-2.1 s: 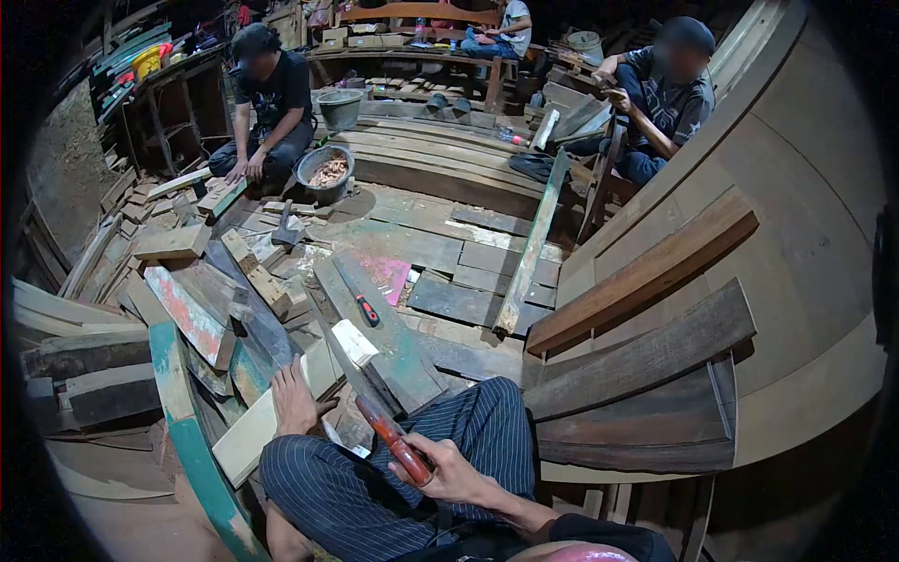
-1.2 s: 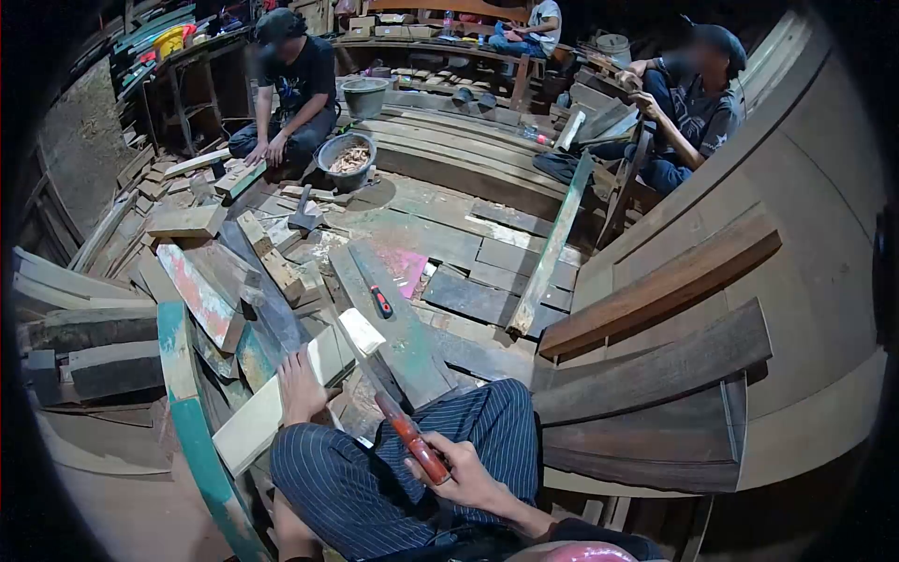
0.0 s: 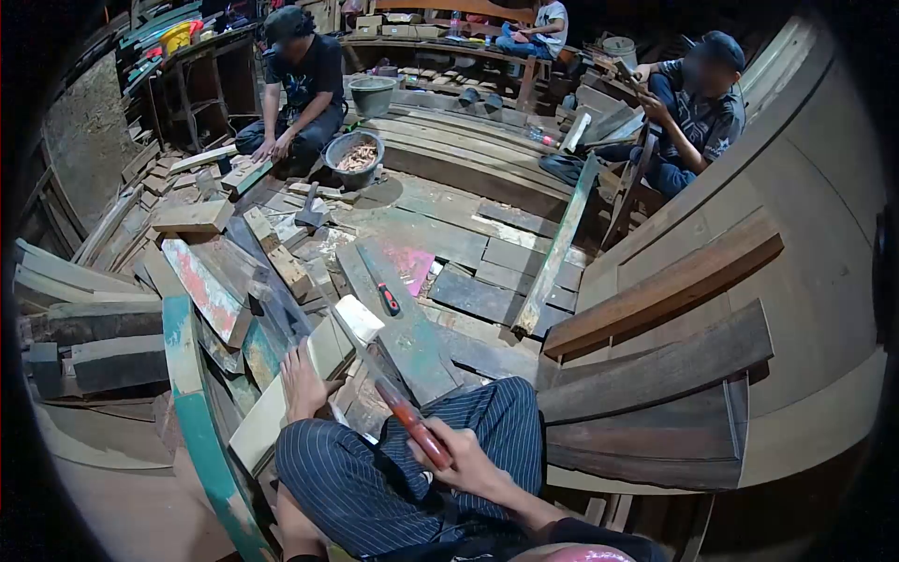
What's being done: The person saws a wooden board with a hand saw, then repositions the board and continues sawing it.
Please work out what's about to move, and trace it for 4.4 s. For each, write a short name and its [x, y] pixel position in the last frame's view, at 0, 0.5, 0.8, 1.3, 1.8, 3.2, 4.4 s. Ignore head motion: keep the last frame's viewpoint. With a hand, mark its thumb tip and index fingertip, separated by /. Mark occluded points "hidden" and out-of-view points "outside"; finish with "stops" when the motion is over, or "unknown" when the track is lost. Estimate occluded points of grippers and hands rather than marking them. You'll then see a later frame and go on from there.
hand saw with red-brown handle: [384, 385] [384, 397] [377, 361] [390, 380] [401, 415] [371, 377] [412, 414]
left hand: [340, 381]/[303, 338] [338, 383]/[303, 338] [342, 389]/[315, 341] [342, 390]/[321, 344] [341, 381]/[303, 337] stops
right hand: [409, 450]/[415, 430] [430, 479]/[419, 442] [403, 426]/[406, 404] [403, 439]/[412, 428] [435, 493]/[444, 473] [415, 468]/[408, 426] [451, 495]/[453, 474]

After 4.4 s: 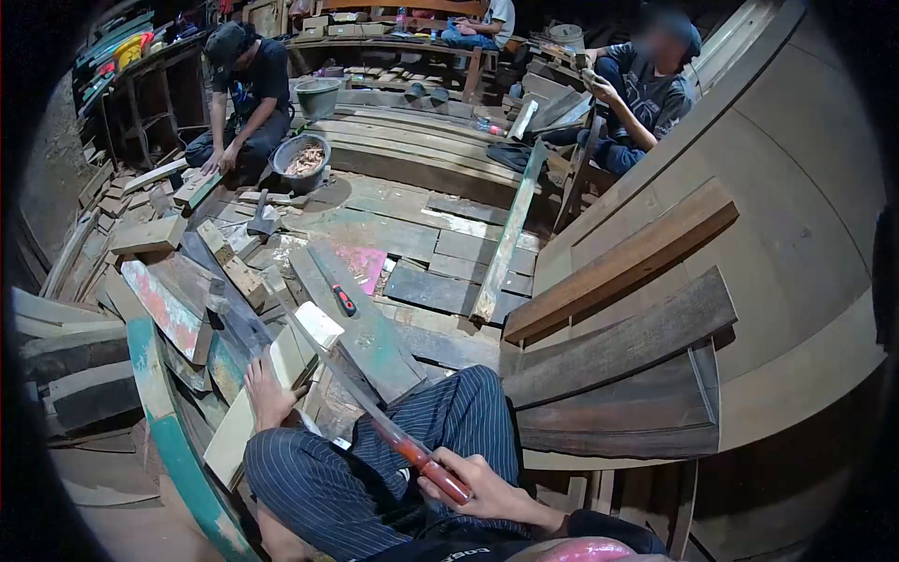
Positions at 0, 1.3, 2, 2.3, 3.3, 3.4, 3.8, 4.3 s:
hand saw with red-brown handle: [374, 410] [358, 404] [309, 366] [342, 404] [361, 406] [369, 424] [329, 381] [338, 386]
right hand: [424, 488]/[422, 467] [410, 472]/[413, 454] [337, 422]/[343, 409] [399, 483]/[400, 463] [401, 470]/[408, 459] [417, 492]/[424, 482] [360, 432]/[370, 421] [373, 439]/[381, 429]

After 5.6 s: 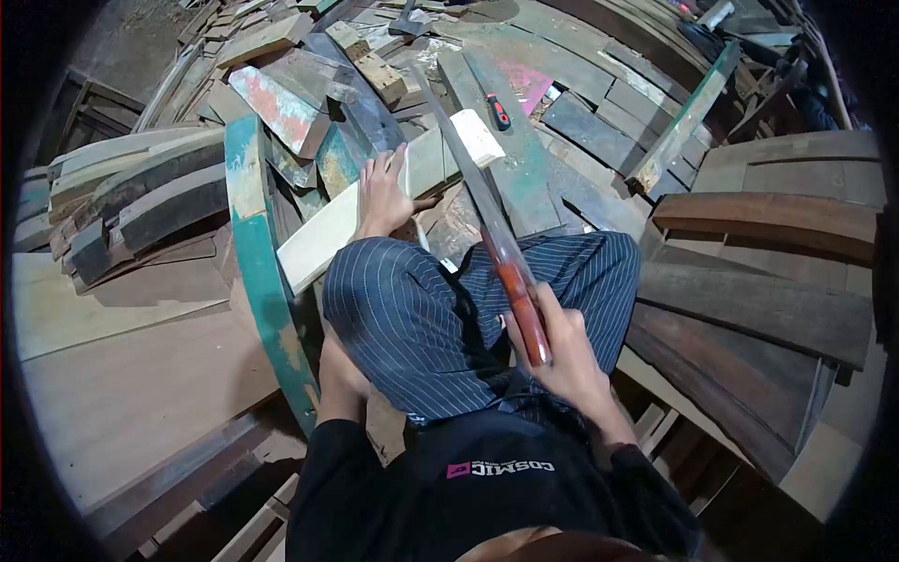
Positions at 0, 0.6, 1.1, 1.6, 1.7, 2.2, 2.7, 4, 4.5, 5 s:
hand saw with red-brown handle: [490, 218] [479, 260] [512, 255] [516, 221] [517, 219] [520, 248] [499, 235] [469, 224] [460, 179] [489, 245]
left hand: [433, 202]/[402, 145] [427, 183]/[385, 140] [392, 184]/[378, 134] [422, 203]/[389, 142] [416, 204]/[382, 140] [418, 201]/[377, 134] [425, 194]/[382, 130] [429, 194]/[400, 133] [427, 194]/[396, 137] [419, 194]/[387, 133]
right hand: [511, 327]/[523, 297] [501, 386]/[517, 367] [550, 366]/[568, 353] [551, 326]/[566, 307] [557, 332]/[570, 313] [554, 359]/[570, 339] [540, 375]/[552, 346] [497, 334]/[507, 314] [481, 281]/[493, 247] [520, 373]/[536, 349]

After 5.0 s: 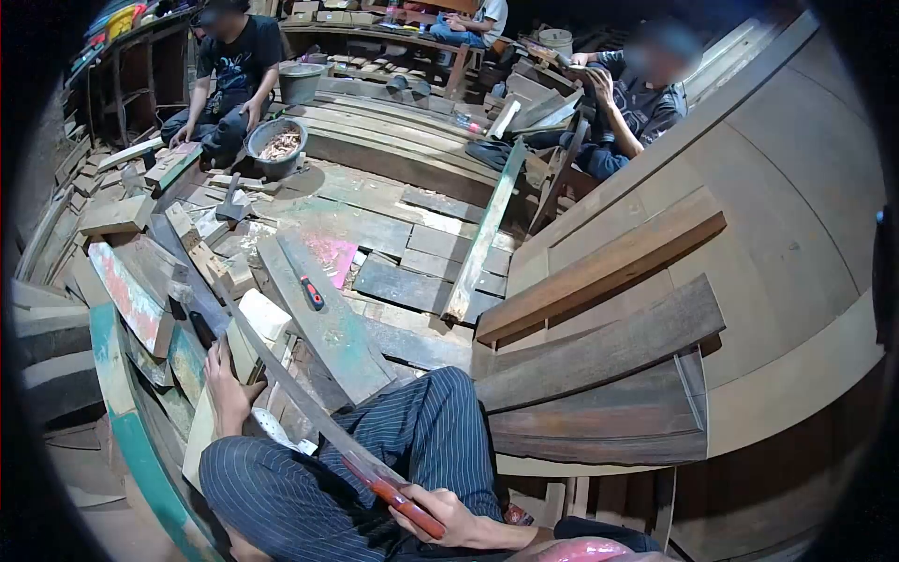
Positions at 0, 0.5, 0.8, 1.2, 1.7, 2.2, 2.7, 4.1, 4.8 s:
hand saw with red-brown handle: [320, 421] [299, 379] [294, 367] [332, 415] [342, 420] [313, 405] [297, 380] [309, 417] [295, 404]
right hand: [392, 513]/[393, 491] [351, 450]/[359, 440] [336, 433]/[344, 422] [377, 488]/[385, 473] [395, 493]/[403, 479] [362, 486]/[368, 467] [331, 447]/[339, 433] [378, 497]/[384, 482] [382, 491]/[385, 474]

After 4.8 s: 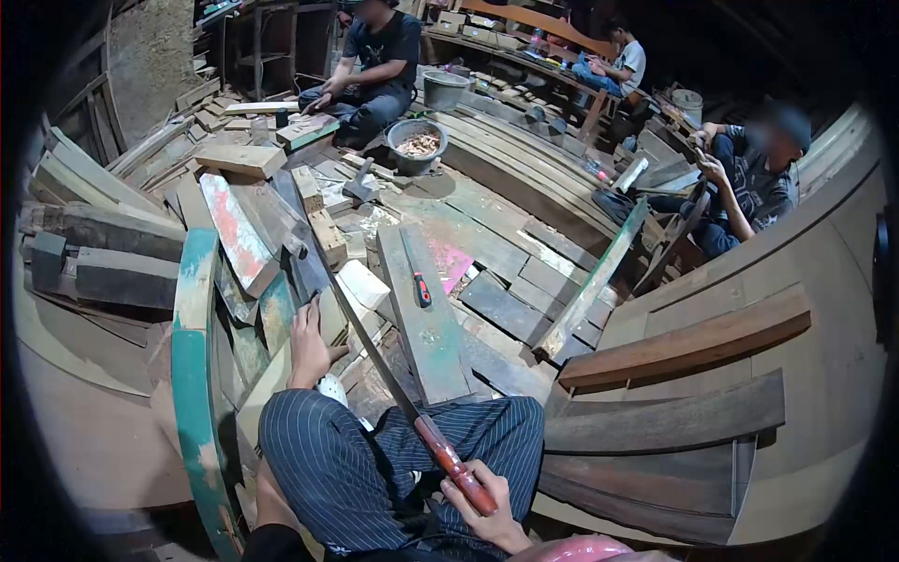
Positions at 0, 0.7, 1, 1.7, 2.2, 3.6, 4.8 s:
hand saw with red-brown handle: [391, 382] [402, 395] [402, 394] [399, 408] [405, 389] [407, 392] [397, 386]
left hand: [347, 349]/[314, 297] [345, 351]/[315, 298] [347, 348]/[314, 296] [346, 348]/[316, 296] [349, 349]/[315, 296] [347, 347]/[317, 297] [353, 359]/[336, 304]
right hand: [439, 485]/[448, 472] [442, 485]/[450, 472] [443, 486]/[450, 470] [436, 487]/[445, 473] [455, 476]/[460, 465] [435, 462]/[448, 451] [421, 483]/[433, 466]

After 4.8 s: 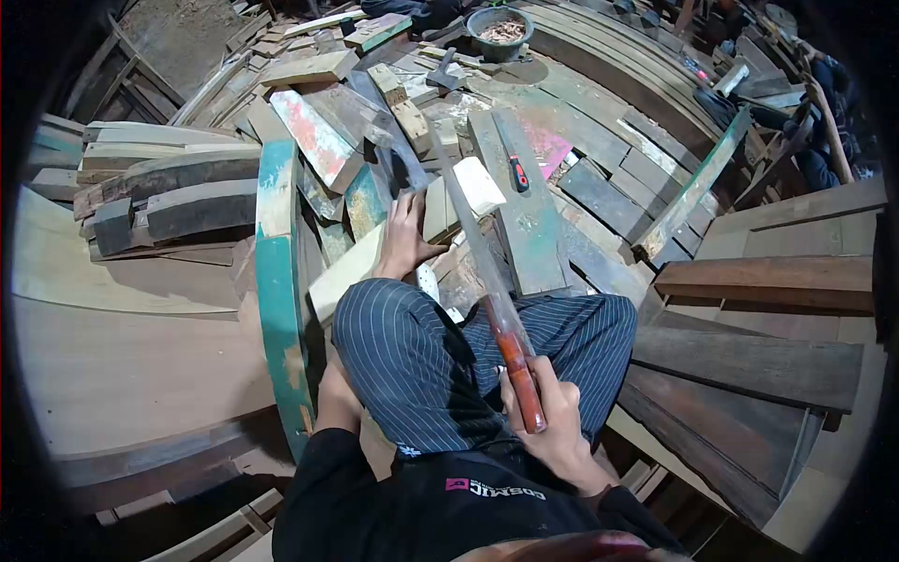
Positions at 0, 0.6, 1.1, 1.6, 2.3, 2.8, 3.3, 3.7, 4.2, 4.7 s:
hand saw with red-brown handle: [486, 273] [564, 299] [645, 301] [680, 284] [619, 278] [588, 287] [597, 285] [589, 250] [589, 232] [585, 254]
pale cream wooden board: [405, 235] [448, 231] [511, 243] [555, 251] [506, 249] [509, 245] [512, 244] [512, 243] [508, 243] [505, 244]
left hand: [443, 246]/[424, 189] [490, 248]/[485, 182] [583, 275]/[594, 218] [621, 270]/[625, 217] [565, 263]/[563, 213] [552, 262]/[553, 211] [558, 261]/[551, 212] [560, 260]/[550, 211] [551, 263]/[550, 209] [550, 267]/[555, 214]
right hand: [501, 384]/[517, 366] [553, 391]/[570, 388] [650, 379]/[648, 383] [702, 368]/[697, 373] [628, 345]/[629, 349] [574, 360]/[584, 359] [591, 348]/[603, 347] [583, 291]/[592, 290] [589, 283]/[598, 286] [579, 305]/[586, 307]

